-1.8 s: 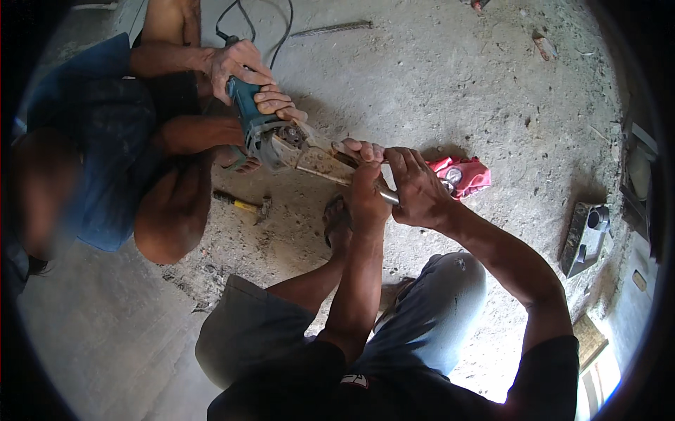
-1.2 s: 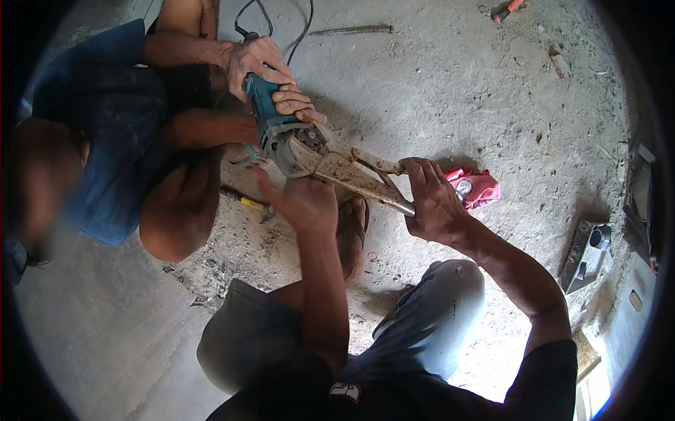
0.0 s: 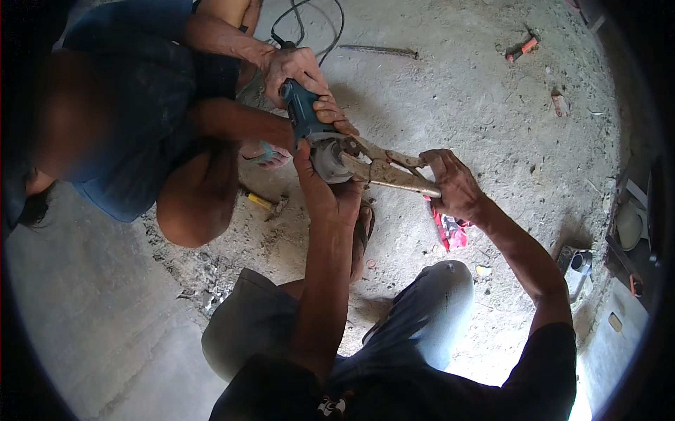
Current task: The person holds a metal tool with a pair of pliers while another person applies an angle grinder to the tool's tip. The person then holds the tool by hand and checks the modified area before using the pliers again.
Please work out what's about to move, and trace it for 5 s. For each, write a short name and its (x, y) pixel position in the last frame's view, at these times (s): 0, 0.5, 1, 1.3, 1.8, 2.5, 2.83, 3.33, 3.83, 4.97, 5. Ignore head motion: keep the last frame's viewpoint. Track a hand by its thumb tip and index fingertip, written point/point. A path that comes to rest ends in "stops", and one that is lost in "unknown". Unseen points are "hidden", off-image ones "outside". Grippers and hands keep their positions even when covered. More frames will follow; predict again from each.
metal locking pliers: (389, 172) (379, 185) (430, 177) (472, 194) (506, 215) (502, 263) (503, 259) (494, 243) (449, 159) outside outside
left hand: (303, 145)/(322, 115) (304, 145)/(323, 112) (332, 165)/(358, 158) (462, 193)/(477, 195) (555, 258)/(544, 250) (565, 249)/(558, 198) (566, 237)/(561, 207) (502, 172)/(505, 156) (496, 222)/(497, 210) (479, 417)/(496, 396) (464, 418)/(482, 396)
right hand: (432, 193)/(422, 158) (422, 242)/(414, 183) (444, 268)/(429, 219) (475, 300)/(461, 241) (523, 281)/(504, 258) (531, 314)/(468, 300) (524, 317)/(460, 313) (508, 293)/(448, 299) (465, 243)/(438, 232) (420, 207)/(412, 202) (412, 212)/(405, 205)

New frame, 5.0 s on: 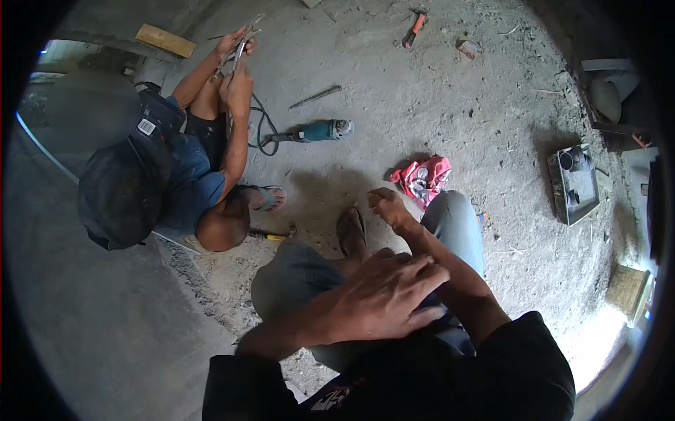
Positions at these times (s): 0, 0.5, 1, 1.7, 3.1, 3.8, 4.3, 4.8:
left hand: (444, 301)/(443, 269) (406, 283)/(400, 257) (412, 274)/(408, 244) (417, 277)/(420, 240) (421, 285)/(425, 248) (424, 282)/(427, 248) (424, 280)/(429, 248) (427, 285)/(431, 250)
right hand: (372, 190)/(370, 190) (364, 205)/(366, 200) (366, 205)/(370, 200) (371, 206)/(373, 199) (376, 205)/(379, 198) stops

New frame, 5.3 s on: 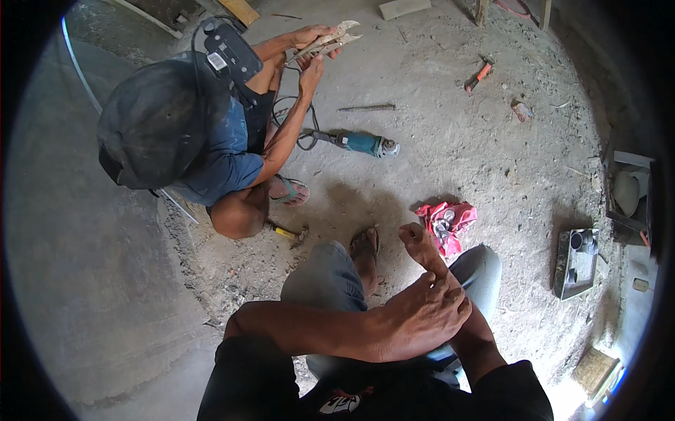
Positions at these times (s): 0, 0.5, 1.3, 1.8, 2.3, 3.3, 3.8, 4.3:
left hand: (446, 326)/(462, 296) (442, 327)/(458, 296) (442, 327)/(458, 298) (438, 330)/(455, 302) (438, 332)/(457, 304) (433, 364)/(428, 355) (412, 363)/(413, 352) (418, 365)/(414, 357)
right hand: (400, 232)/(402, 229) (399, 234)/(400, 230) (398, 233)/(400, 229) (398, 233)/(399, 229) (401, 235)/(402, 229) (396, 157)/(403, 144) (393, 149)/(397, 139) (394, 150)/(396, 140)

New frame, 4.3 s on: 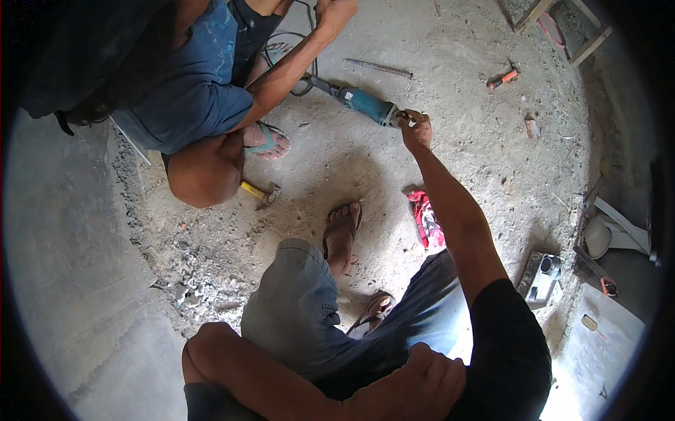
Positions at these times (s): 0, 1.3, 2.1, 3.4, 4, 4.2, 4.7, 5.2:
left hand: (439, 398)/(434, 389) (425, 388)/(441, 366) (427, 378)/(446, 337) (417, 362)/(434, 325) (422, 360)/(444, 324) (422, 363)/(443, 327) (423, 373)/(448, 345) (441, 381)/(472, 354)
right hand: (398, 120)/(403, 110) (393, 120)/(398, 110) (384, 117)/(391, 106) (383, 118)/(390, 107) (385, 118)/(392, 109) (386, 117)/(393, 108) (397, 122)/(406, 113) (481, 121)/(484, 113)

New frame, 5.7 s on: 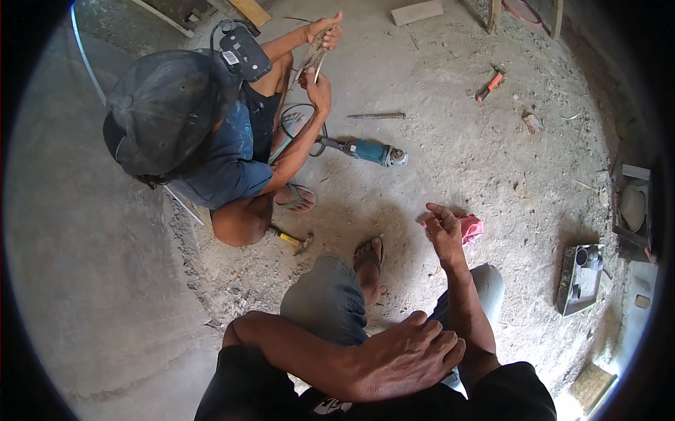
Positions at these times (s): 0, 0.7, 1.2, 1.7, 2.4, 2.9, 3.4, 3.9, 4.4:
right hand: (428, 215)/(428, 207) (407, 223)/(409, 214) (397, 236)/(399, 223) (392, 236)/(395, 225) (393, 237)/(396, 227) (398, 237)/(396, 225) stops

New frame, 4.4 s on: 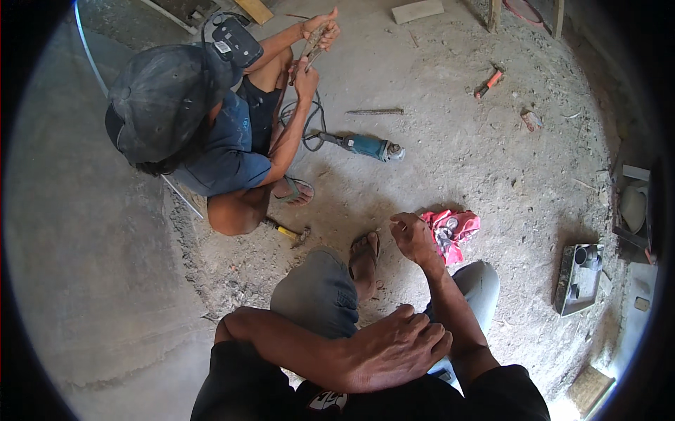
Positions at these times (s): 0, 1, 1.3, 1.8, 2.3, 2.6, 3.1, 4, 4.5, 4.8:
left hand: (418, 359)/(444, 332) (425, 359)/(446, 332) (427, 359)/(447, 333) (430, 359)/(445, 333) (431, 356)/(442, 334) (432, 357)/(439, 336) (432, 358)/(439, 337) (430, 359)/(434, 342) (427, 363)/(439, 344) (425, 365)/(445, 341)

